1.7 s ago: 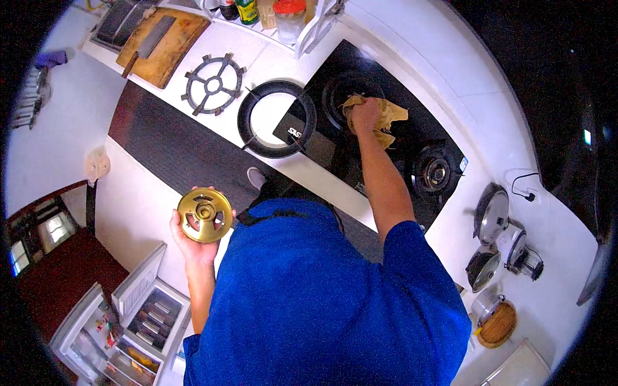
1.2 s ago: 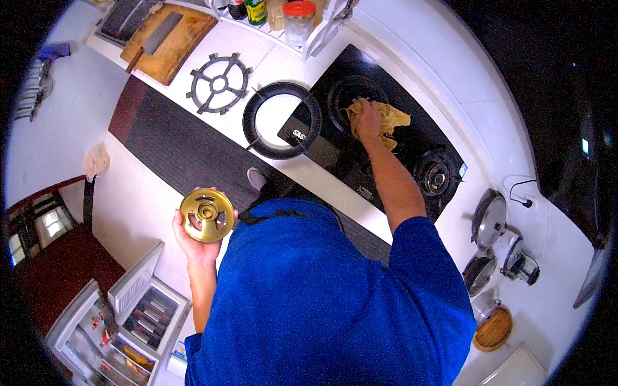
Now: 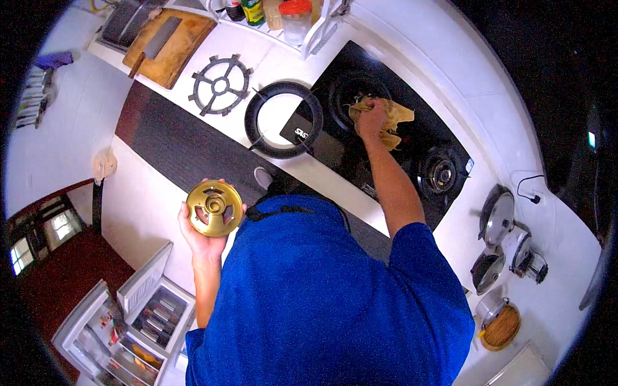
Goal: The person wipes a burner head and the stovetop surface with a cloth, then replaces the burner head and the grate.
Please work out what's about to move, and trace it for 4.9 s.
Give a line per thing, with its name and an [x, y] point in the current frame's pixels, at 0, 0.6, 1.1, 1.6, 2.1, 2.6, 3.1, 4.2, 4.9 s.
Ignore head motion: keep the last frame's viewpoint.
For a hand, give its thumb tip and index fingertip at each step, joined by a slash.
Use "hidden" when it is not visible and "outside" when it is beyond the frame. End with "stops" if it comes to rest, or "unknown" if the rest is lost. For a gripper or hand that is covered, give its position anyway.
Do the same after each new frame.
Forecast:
yellow cleaning cloth: [391, 118] [382, 126] [396, 143] [402, 134] [378, 97] [378, 95] [382, 98] [409, 134] [386, 139]
brass burner head: [214, 207] [221, 207] [230, 207] [228, 213] [229, 213] [231, 212] [232, 208] [262, 196] [248, 250]
left hand: [181, 203]/[206, 180] [189, 201]/[216, 178] [198, 198]/[225, 177] [197, 205]/[224, 184] unknown
right hand: [365, 108]/[369, 102] [386, 121]/[385, 110] [415, 129]/[402, 119] [411, 119]/[398, 119] [361, 105]/[371, 99] [369, 108]/[369, 97] [365, 103]/[371, 98] [410, 115]/[416, 105] [363, 143]/[363, 125]

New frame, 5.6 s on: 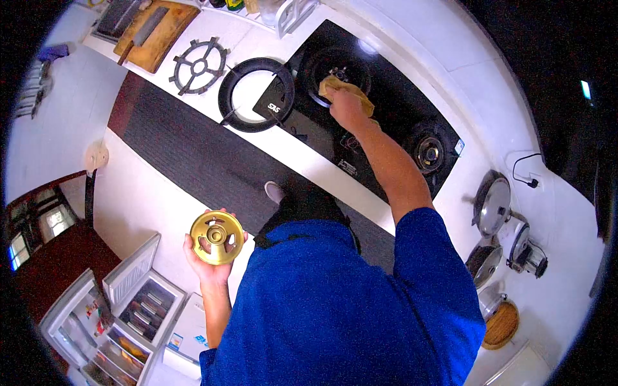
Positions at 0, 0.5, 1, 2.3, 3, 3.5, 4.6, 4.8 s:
yellow cleaning cloth: [350, 92] [354, 126] [355, 108] [345, 102] [344, 105] [344, 101] [345, 104] [345, 107]
brass burner head: [216, 237] [236, 229] [243, 224] [239, 228] [234, 231] stops
left hand: [185, 235]/[207, 211] [201, 229]/[224, 201] [209, 222]/[231, 196] [206, 227]/[227, 203] [199, 232]/[221, 204] [201, 230]/[223, 203] [198, 235]/[220, 205] [196, 234]/[218, 203]
right hand: [335, 105]/[329, 87] [356, 101]/[360, 102] [335, 95]/[329, 86] [331, 105]/[324, 86] [332, 107]/[326, 95] [325, 99]/[318, 86] [324, 104]/[316, 90] [332, 110]/[323, 98]

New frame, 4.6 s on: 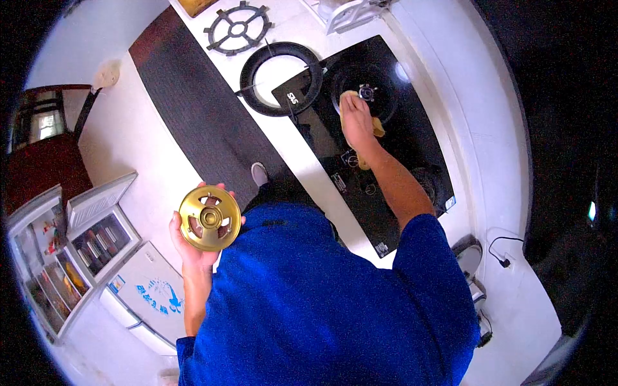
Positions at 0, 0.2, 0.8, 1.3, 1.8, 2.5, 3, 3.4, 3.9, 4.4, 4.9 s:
yellow cleaning cloth: [365, 124] [364, 127] [365, 126] [364, 124] [368, 120] [393, 150] [393, 150] [393, 150] [382, 177] [375, 213] [378, 218]
brass burner head: [210, 218] [209, 219] [207, 220] [210, 221] [213, 221] [231, 216] [243, 212] [234, 219] [215, 225] [197, 238] [199, 234]
right hand: [345, 116]/[343, 99] [350, 125]/[347, 110] [353, 125]/[353, 108] [353, 118]/[354, 105] [349, 113]/[350, 102] [350, 116]/[351, 101] [342, 119]/[350, 98] [351, 132]/[357, 118] [394, 171]/[395, 166] [376, 204]/[382, 196] [255, 237]/[237, 231]

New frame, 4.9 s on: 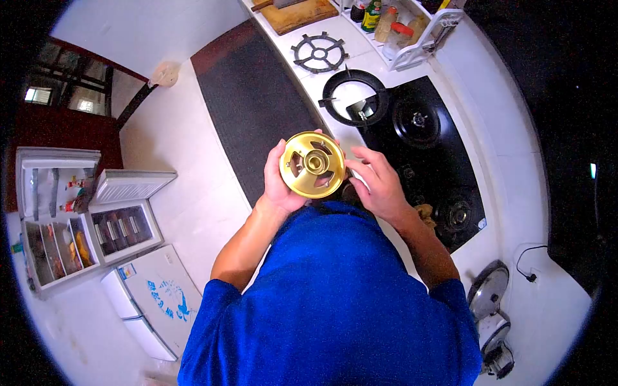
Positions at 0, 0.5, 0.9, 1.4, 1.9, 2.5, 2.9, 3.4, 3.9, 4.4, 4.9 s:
brass burner head: [312, 165] [333, 170] [358, 156] [423, 128] [424, 119] stops
left hand: [283, 138]/[323, 131] [306, 135]/[354, 137] [335, 130]/[374, 153] [259, 211]/[262, 214] [267, 240]/[263, 239] [269, 242]/[261, 240] [271, 236]/[265, 235] [270, 236]/[266, 234] [270, 233]/[265, 232] [253, 189]/[254, 191] [252, 115]/[252, 117]
right hand: [357, 179]/[352, 162] [366, 177]/[364, 170] [385, 163]/[387, 149] [432, 136]/[429, 142] [432, 127]/[429, 130] [430, 127]/[427, 131] [429, 125]/[426, 129] [428, 125]/[431, 128] [432, 125]/[431, 130] [376, 134]/[375, 139] [368, 129]/[375, 131]

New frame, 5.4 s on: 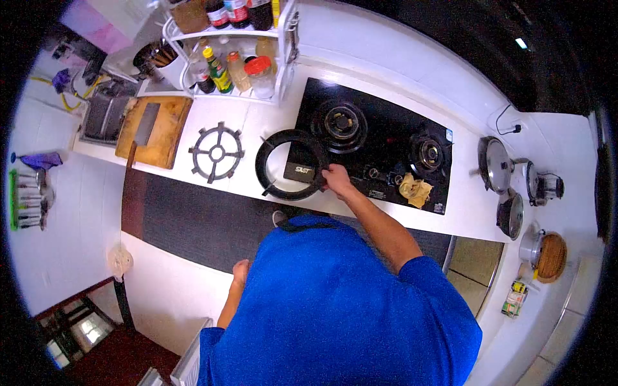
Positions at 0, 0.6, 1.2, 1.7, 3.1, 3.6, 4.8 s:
black ring pan support: [293, 164] [344, 120] stops
grey spoked metal grate: [216, 152] [216, 152] [216, 152] [217, 153] [292, 124] [333, 120] [336, 121]
left hand: [249, 258]/[252, 261] [248, 249]/[249, 249] [253, 255]/[257, 258] [207, 185]/[204, 186] [268, 146]/[268, 143] [312, 125]/[311, 123] [314, 124]/[312, 122]
right hand: [323, 173]/[322, 175] [365, 138]/[371, 136] [360, 141]/[366, 141] [373, 180]/[372, 178] [379, 215]/[378, 213] [384, 250]/[382, 253] [383, 250]/[381, 250]

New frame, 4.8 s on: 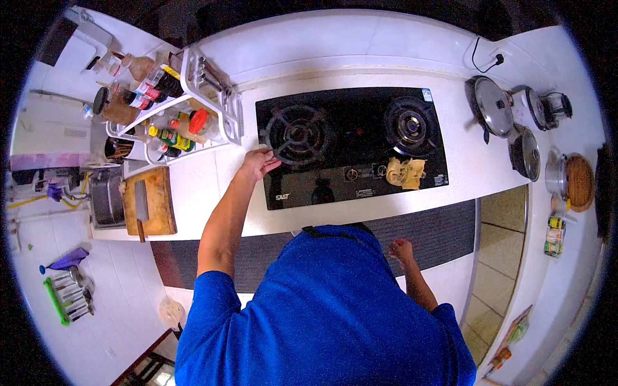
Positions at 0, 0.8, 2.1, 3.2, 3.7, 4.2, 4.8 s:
left hand: [272, 151]/[272, 149] [272, 153]/[273, 150] [271, 152]/[269, 148] [264, 159]/[264, 157] [289, 167]/[290, 166] [293, 168]/[293, 166] [295, 167]/[295, 167]
right hand: [392, 241]/[391, 242] [391, 239]/[389, 240] [398, 232]/[397, 232] [351, 155]/[351, 155] [322, 133]/[325, 137] [322, 128]/[325, 133] [324, 128]/[322, 131]

